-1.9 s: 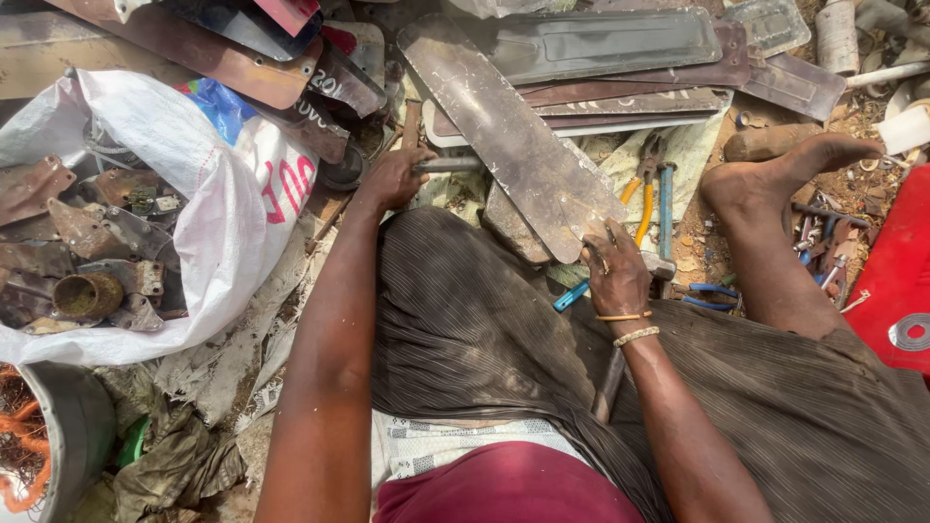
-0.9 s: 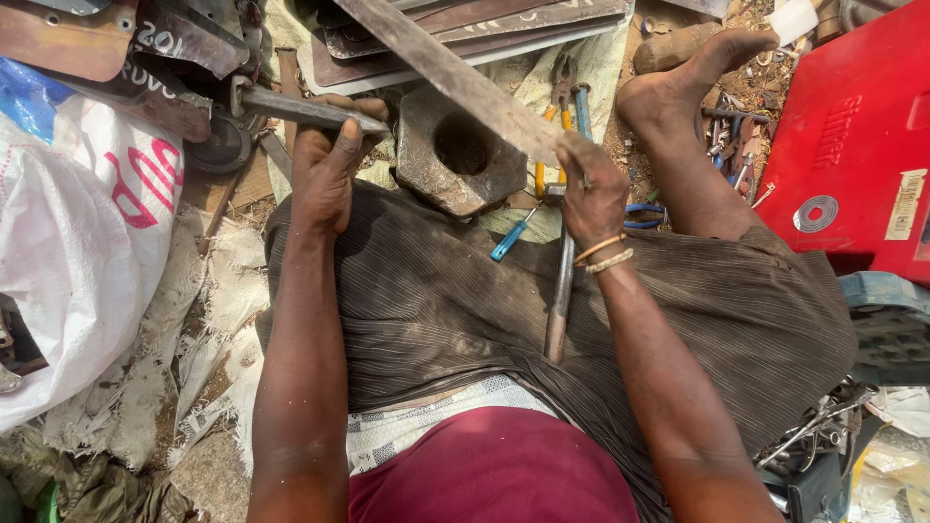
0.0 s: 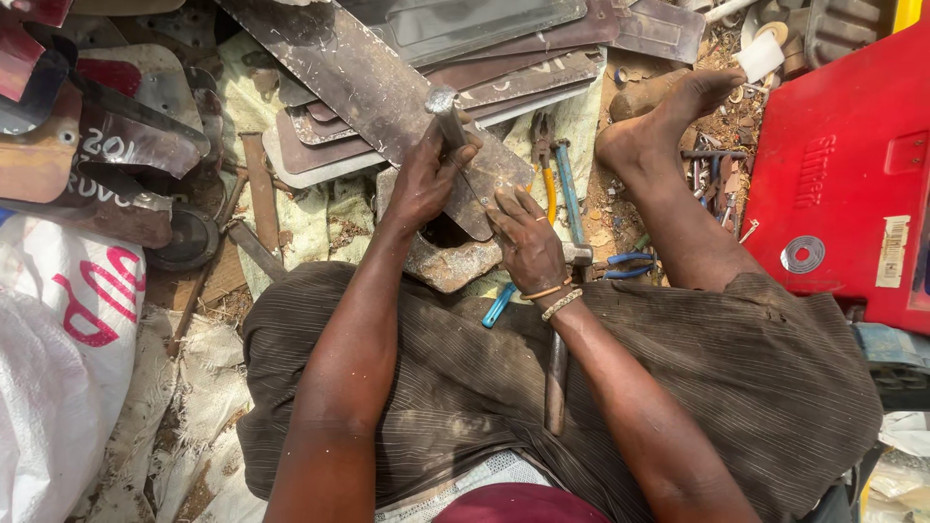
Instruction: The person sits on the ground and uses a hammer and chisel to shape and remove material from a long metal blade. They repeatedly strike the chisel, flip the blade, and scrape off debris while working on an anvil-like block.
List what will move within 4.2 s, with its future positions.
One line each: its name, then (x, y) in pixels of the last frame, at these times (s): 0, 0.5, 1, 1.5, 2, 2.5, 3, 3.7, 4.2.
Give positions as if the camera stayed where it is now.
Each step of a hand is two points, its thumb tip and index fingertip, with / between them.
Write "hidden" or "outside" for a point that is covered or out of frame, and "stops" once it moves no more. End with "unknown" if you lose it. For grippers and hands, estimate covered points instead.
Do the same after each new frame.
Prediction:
steel chisel: (450, 128) (467, 128) (458, 124) (466, 131) (479, 128) (480, 136) (483, 147) (479, 143) (464, 135)
metal-handled hammer: (559, 349) (559, 349) (559, 349) (559, 349) (576, 320) (771, 174) (826, 245) (557, 199) (567, 377)
left hand: (474, 149)/(467, 122) (481, 152)/(478, 131) (479, 142)/(473, 124) (481, 149)/(479, 128) (481, 161)/(483, 139) (480, 159)/(482, 132) (481, 159)/(487, 128) (479, 157)/(484, 142) (481, 147)/(481, 140)
right hand: (495, 229)/(489, 210) (502, 227)/(487, 204) (496, 223)/(486, 204) (513, 244)/(527, 213) (553, 300)/(554, 294) (687, 188)/(722, 161) (799, 180)/(824, 146) (545, 234)/(561, 202) (562, 346)/(550, 341)

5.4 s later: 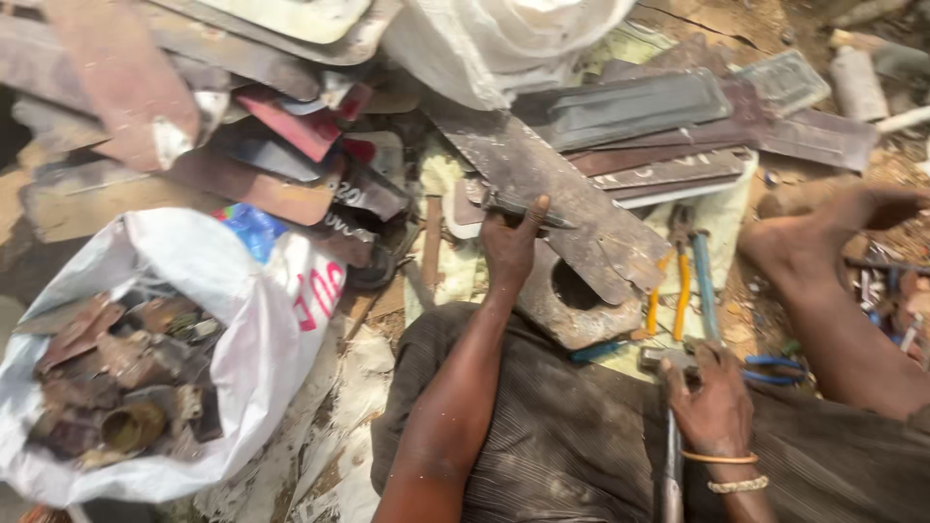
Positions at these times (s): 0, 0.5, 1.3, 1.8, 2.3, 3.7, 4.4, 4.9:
worn brown-grey metal fan blade: (545, 196) (552, 222) (545, 208) (548, 201) (550, 200) (545, 210) stops
steel chisel: (526, 212) (524, 241) (613, 255) (627, 252) (629, 254) (644, 264) stops
metal-handled hammer: (673, 436) (673, 468) (673, 468) (673, 468) (673, 468) outside (889, 293) outside
left hand: (543, 201)/(537, 215) (514, 228)/(529, 238) (635, 262)/(635, 247) (644, 265)/(638, 253) (646, 267)/(638, 261) (649, 283)/(649, 261) (646, 287)/(642, 265) (647, 283)/(646, 270)
right hand: (667, 367)/(696, 346) (629, 336)/(639, 319) (626, 315)/(632, 290) (622, 322)/(633, 297) (622, 321)/(634, 297) outside (769, 298)/(794, 277) outside/(916, 314)

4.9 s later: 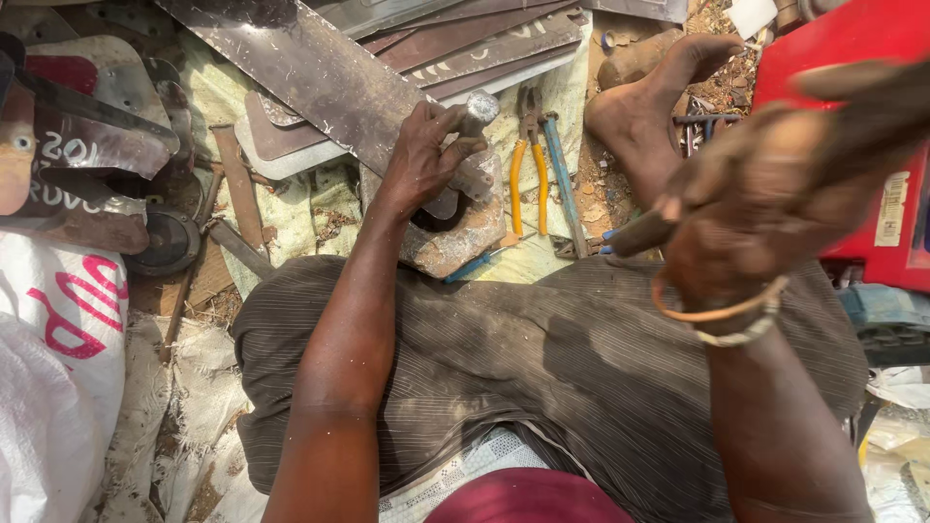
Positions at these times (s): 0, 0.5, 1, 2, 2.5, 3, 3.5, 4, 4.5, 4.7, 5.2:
steel chisel: (472, 122) (433, 96) (462, 133) (455, 133) (459, 140) (390, 102) (411, 95) (456, 112) (457, 117) stops
metal-handled hammer: (799, 160) (582, 331) (559, 233) (537, 241) (545, 268) (553, 356) stops
left hand: (483, 144)/(479, 127) (446, 101)/(443, 94) (482, 141)/(468, 136) (485, 136)/(460, 126) (479, 126)/(452, 125) (358, 90)/(384, 86) (414, 91)/(426, 80) (477, 128)/(472, 122) (479, 131)/(471, 126) (480, 130)/(470, 127) (481, 133)/(467, 135)
right hand: (786, 152)/(758, 140) (566, 305)/(566, 319) (538, 232)/(547, 233) (519, 239)/(536, 234) (525, 259)/(529, 258) (506, 240)/(524, 204) (489, 179)/(491, 152) stops

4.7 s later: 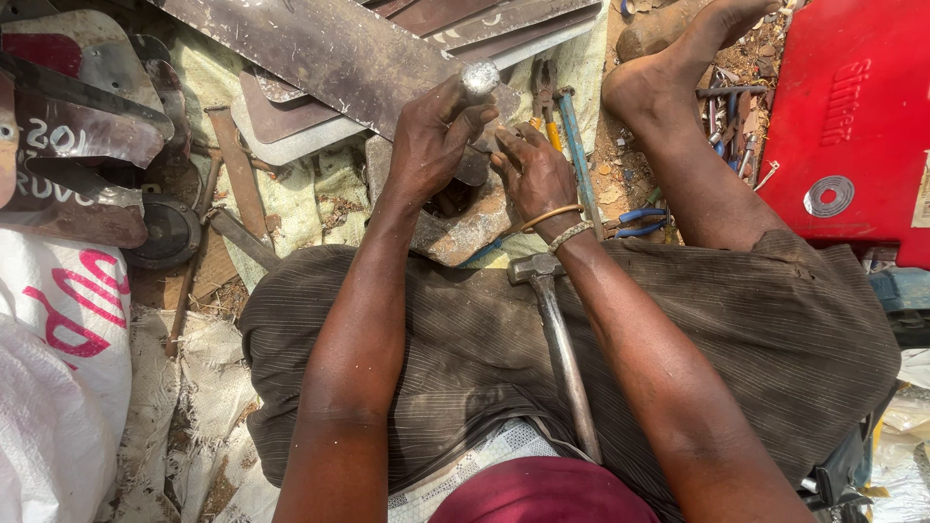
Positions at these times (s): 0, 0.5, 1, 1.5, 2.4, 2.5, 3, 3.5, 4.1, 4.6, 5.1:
steel chisel: (471, 96) (476, 98) (487, 97) (489, 110) (482, 101) (490, 72) (443, 104) (481, 117) (464, 120) (456, 126) (352, 103)
metal-handled hammer: (561, 352) (561, 352) (568, 347) (868, 261) (610, 172) (786, 101) (628, 234) (577, 317) (576, 299) (558, 274) (556, 360)
left hand: (495, 110)/(483, 106) (496, 114)/(480, 115) (492, 120)/(490, 112) (490, 131)/(489, 120) (498, 121)/(491, 96) (496, 122)/(492, 99) (462, 87)/(458, 80) (492, 124)/(479, 119) (497, 125)/(476, 121) (487, 115)/(464, 109) (333, 66)/(362, 77)
right hand: (494, 163)/(499, 134) (492, 160)/(498, 131) (538, 325)/(539, 313) (789, 30)/outside (587, 187)/(596, 184) (726, 134)/(732, 146) (594, 224)/(606, 239) (565, 306)/(562, 315) (557, 288)/(557, 297) (546, 266)/(550, 268) (549, 224)/(562, 209)

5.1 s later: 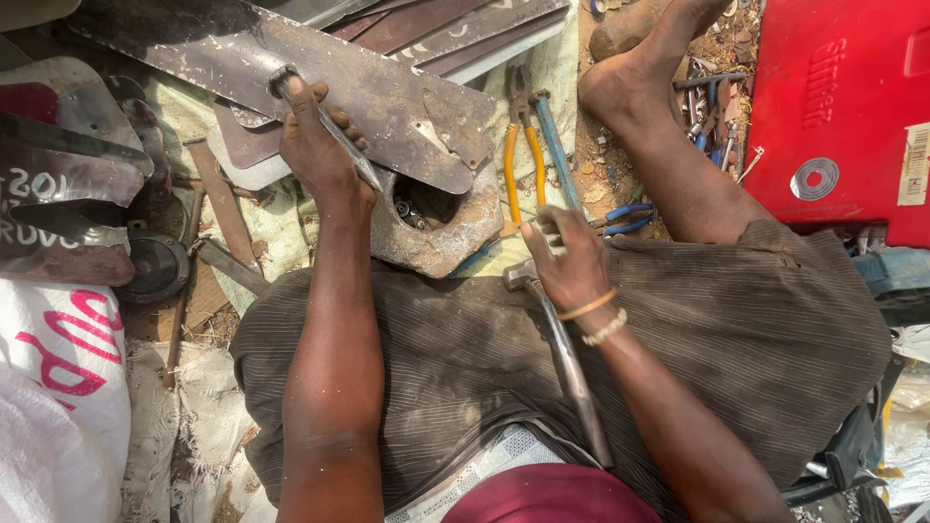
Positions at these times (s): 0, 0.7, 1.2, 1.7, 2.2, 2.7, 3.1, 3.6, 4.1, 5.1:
worn brown-grey metal fan blade: (291, 76) (291, 76) (291, 76) (326, 131) (417, 331) hidden hidden hidden hidden hidden
steel chisel: (328, 128) (253, 196) (200, 243) (243, 236) stops
small metal blade bracket: (458, 134) (289, 196) (102, 354) outside stops
dark grey-green metal fan blade: outside outside outside outside outside outside outside outside (450, 71) (302, 118)
left hand: (301, 95)/(332, 103) (262, 145)/(300, 151) (214, 215)/(174, 246) (359, 154)/(350, 161) (468, 390)/(445, 384) outside (195, 68)/(179, 9) (216, 60)/(219, 50) (343, 186)/(347, 194) (293, 131)/(269, 138)
right hand: (527, 229)/(540, 214) (366, 287)/(366, 258) (592, 366)/(579, 349) (591, 368)/(581, 354) (612, 358)/(584, 349) (596, 397)/(562, 372) (560, 370)/(541, 349) (545, 351)/(531, 330) (575, 325)/(552, 310) (521, 239)/(544, 212)

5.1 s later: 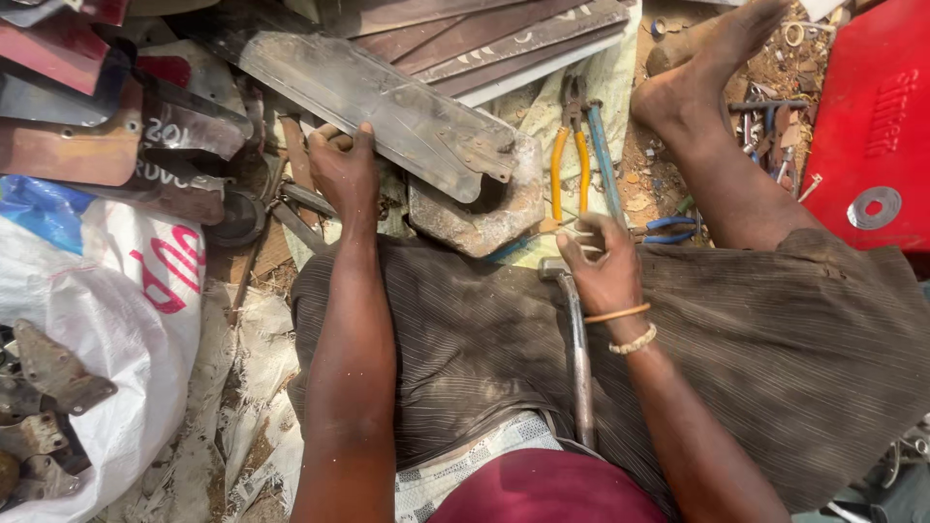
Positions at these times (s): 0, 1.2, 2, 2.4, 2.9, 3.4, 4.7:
metal-handled hammer: (577, 349) (669, 276) (840, 302) (669, 198) (642, 253) (608, 286) (891, 328)
dark grey-green metal fan blade: (378, 110) (403, 146) (412, 155) (408, 142) (413, 155) (419, 162) (426, 152)
left hand: (368, 125)/(348, 130) (417, 180)/(357, 164) (422, 191)/(381, 171) (426, 187)/(378, 167) (425, 190)/(377, 170) (422, 187)/(377, 171) (416, 181)/(386, 178)
right hand: (557, 241)/(583, 219) (634, 322)/(650, 281) (728, 361)/(769, 327) (646, 306)/(653, 309) (617, 293)/(624, 309) (575, 313)/(585, 326) (821, 392)/(749, 329)

